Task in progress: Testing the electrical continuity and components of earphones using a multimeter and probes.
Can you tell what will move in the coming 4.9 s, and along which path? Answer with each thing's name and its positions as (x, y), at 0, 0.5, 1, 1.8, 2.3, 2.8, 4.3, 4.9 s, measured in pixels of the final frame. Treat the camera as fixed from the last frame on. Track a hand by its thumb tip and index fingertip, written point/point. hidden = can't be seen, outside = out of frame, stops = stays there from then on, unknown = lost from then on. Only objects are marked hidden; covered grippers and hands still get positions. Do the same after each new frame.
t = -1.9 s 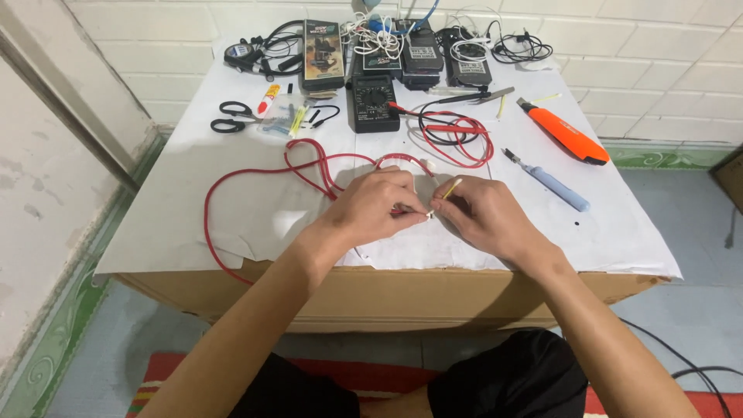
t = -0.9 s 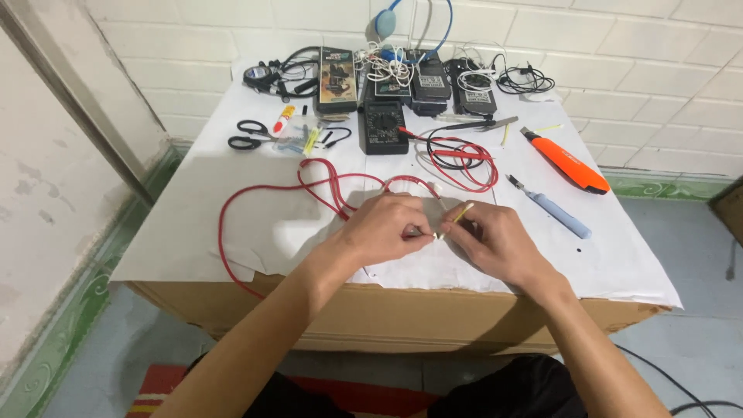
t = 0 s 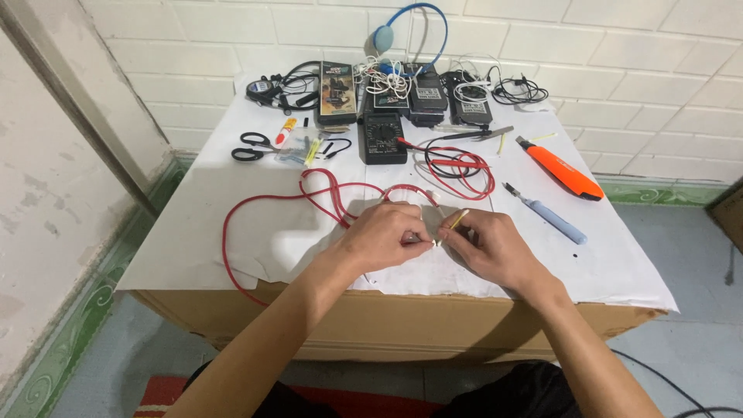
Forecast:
yellow cotton swab: (455, 224) (457, 221) (456, 218) (451, 218) (470, 209) (475, 206) (527, 197) (525, 199)
left hand: (425, 243)/(423, 245) (426, 244)/(422, 244) (426, 229)/(422, 226) (425, 229)/(422, 227) (428, 226)/(441, 221) (442, 228)/(443, 219) (478, 195)/(494, 166) (486, 203)/(488, 187)
right hand: (441, 234)/(440, 235) (441, 232)/(441, 233) (444, 226)/(443, 224) (441, 228)/(439, 227) (454, 211)/(455, 208) (463, 209)/(466, 211) (505, 191)/(501, 184) (503, 191)/(502, 188)

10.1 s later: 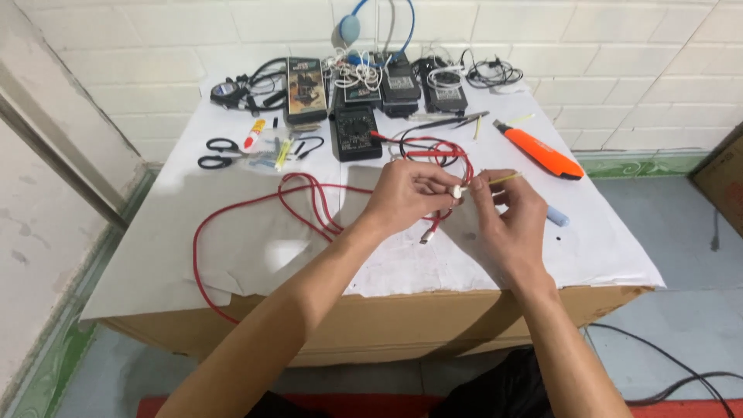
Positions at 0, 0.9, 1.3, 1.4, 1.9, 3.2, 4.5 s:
yellow cotton swab: (493, 182) (497, 190) (500, 187) (497, 187) (499, 183) (481, 187) (509, 193)
right hand: (479, 178)/(474, 181) (474, 185)/(472, 188) (479, 181)/(478, 187) (475, 183)/(475, 187) (477, 180)/(479, 185) (465, 186)/(467, 187) (484, 185)/(480, 185)

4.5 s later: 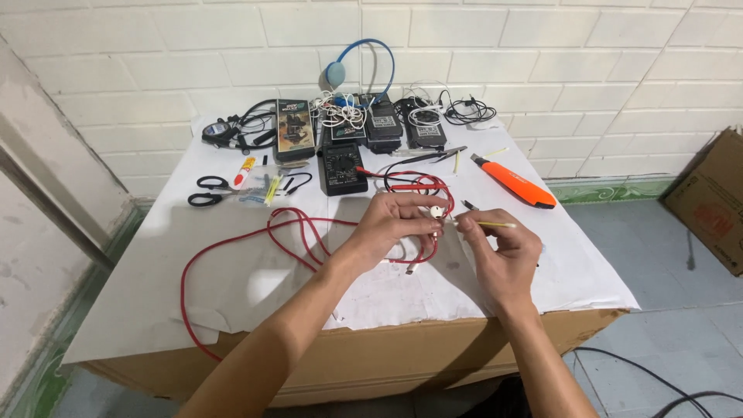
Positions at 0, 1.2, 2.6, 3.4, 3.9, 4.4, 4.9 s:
yellow cotton swab: (485, 224) (475, 224) (474, 229) (473, 229) (475, 228) (472, 232) (466, 230)
right hand: (462, 217)/(459, 218) (455, 216)/(454, 215) (444, 220)/(448, 219) stops

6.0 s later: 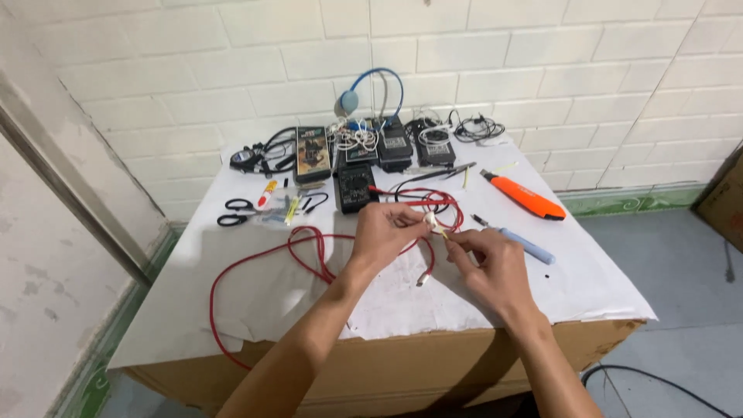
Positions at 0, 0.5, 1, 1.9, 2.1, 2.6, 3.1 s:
red cable with white plugs: (319, 253) (319, 253) (314, 253) (311, 260) (321, 256) (321, 259) (351, 283)
yellow cotton swab: (448, 238) (438, 241) (485, 215) (452, 243) (446, 246) (451, 208) (476, 141)
left hand: (432, 229)/(429, 215) (428, 224)/(425, 213) (426, 234)/(426, 225) (411, 240)/(408, 231) (416, 236)/(420, 229) (428, 203)/(433, 219) outside
right hand: (447, 243)/(443, 239) (443, 249)/(438, 240) (483, 220)/(482, 212) (449, 249)/(440, 226) (442, 255)/(434, 236) (449, 219)/(440, 177) (411, 203)/(488, 108)

